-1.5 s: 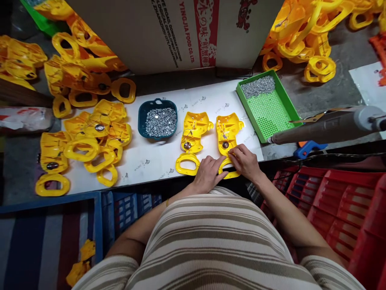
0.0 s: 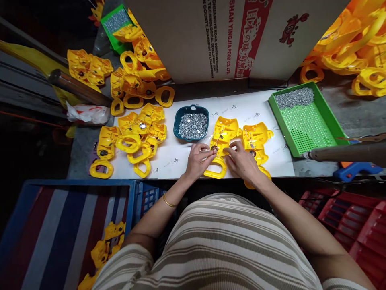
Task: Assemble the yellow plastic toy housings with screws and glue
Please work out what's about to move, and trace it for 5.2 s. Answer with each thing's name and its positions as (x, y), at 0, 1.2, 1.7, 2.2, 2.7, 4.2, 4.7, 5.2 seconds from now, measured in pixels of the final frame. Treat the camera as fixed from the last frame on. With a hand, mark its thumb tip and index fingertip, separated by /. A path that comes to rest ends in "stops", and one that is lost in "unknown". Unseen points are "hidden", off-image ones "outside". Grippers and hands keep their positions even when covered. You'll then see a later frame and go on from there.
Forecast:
yellow plastic toy housing with ring handle: (221, 146) (219, 148) (218, 149) (219, 150) (220, 151) (224, 153) stops
left hand: (215, 155)/(216, 152) (200, 146)/(198, 145) (212, 152)/(208, 147) (215, 151)/(214, 152) (212, 151)/(213, 150) (221, 158)/(215, 143) (213, 160)/(211, 154) (214, 161)/(215, 154)
right hand: (227, 155)/(224, 151) (214, 155)/(216, 151) (217, 152)/(217, 151) (217, 153)/(215, 149) (217, 155)/(216, 152) (224, 156)/(223, 154) (228, 159)/(224, 156) (218, 166)/(215, 161)

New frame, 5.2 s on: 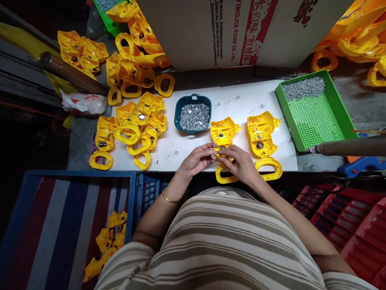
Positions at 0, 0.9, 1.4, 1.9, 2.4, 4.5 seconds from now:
yellow plastic toy housing with ring handle: (224, 147) (226, 148) (225, 148) (227, 148) (226, 149) (230, 156)
left hand: (216, 153)/(216, 146) (224, 171)/(218, 163) (223, 170)/(219, 167) (225, 169)/(219, 167) (223, 170)/(219, 168) (227, 145)/(227, 143)
right hand: (220, 158)/(216, 154) (229, 157)/(227, 157) (228, 157)/(227, 158) (229, 159)/(228, 160) (228, 160)/(226, 159) (224, 142)/(227, 144)

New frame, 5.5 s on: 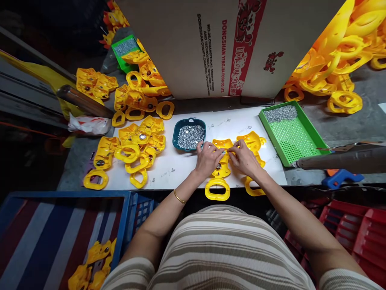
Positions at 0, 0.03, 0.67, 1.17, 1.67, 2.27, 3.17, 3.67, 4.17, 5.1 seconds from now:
yellow plastic toy housing with ring handle: (220, 168) (220, 168) (219, 168) (219, 167) (211, 170) (218, 165) stops
gray corded electric screwdriver: (349, 160) (349, 160) (349, 160) (349, 160) (349, 160) outside outside outside outside (280, 136)

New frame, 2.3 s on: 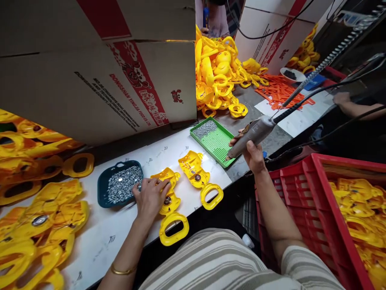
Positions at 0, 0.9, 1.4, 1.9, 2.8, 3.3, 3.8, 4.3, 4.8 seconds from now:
gray corded electric screwdriver: (252, 136) (257, 135) (256, 134) (252, 140) (187, 160) (163, 168) (209, 151) (235, 146) (226, 142)
left hand: (167, 183)/(169, 182) (168, 183)/(169, 183) (168, 183)/(169, 183) (170, 184)/(171, 184) (171, 186)/(170, 186) (168, 183)/(169, 184) (166, 186)/(167, 185) (194, 175)/(196, 173) (191, 166)/(192, 167)
right hand: (248, 142)/(237, 138) (242, 135)/(243, 133) (242, 134)/(244, 134) (237, 141)/(237, 136) unknown

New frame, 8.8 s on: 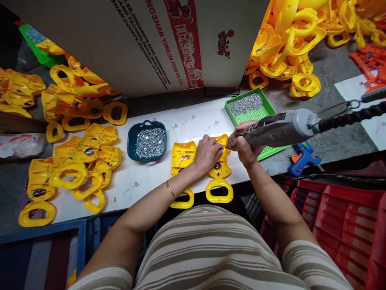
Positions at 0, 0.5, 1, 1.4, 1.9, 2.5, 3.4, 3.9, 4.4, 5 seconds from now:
yellow plastic toy housing with ring handle: (183, 173) (183, 173) (183, 173) (183, 174) (190, 168) (190, 168) (190, 169) (190, 169) (193, 164) (193, 163)
gray corded electric screwdriver: hidden hidden (297, 144) (284, 153) (329, 185) (316, 184) (287, 204) (291, 204) (303, 186) (282, 174)
left hand: (221, 151)/(221, 151) (221, 148)/(221, 149) (220, 151)/(220, 148) (194, 183)/(197, 159) (158, 144)/(152, 136) (151, 138)/(149, 136) (213, 190)/(210, 186) (215, 192)/(211, 180) (218, 188)/(214, 178) (217, 187)/(214, 179)

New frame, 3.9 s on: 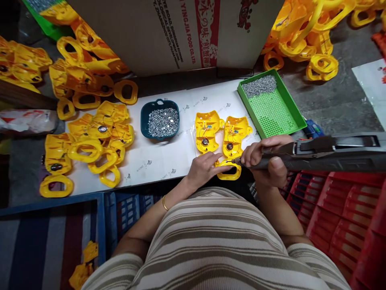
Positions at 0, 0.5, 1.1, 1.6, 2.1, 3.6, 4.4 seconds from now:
gray corded electric screwdriver: (323, 155) (328, 147) (304, 141) (295, 142) hidden (333, 145) (306, 148)
left hand: (228, 169)/(223, 158) (229, 167)/(224, 158) (228, 166)/(224, 159) (228, 166)/(225, 159) (231, 165)/(224, 159) (212, 152)/(212, 150) (224, 165)/(224, 165)
right hand: (274, 161)/(268, 149) (275, 145)/(275, 138) (262, 142)/(263, 134) (250, 145)/(252, 140) unknown

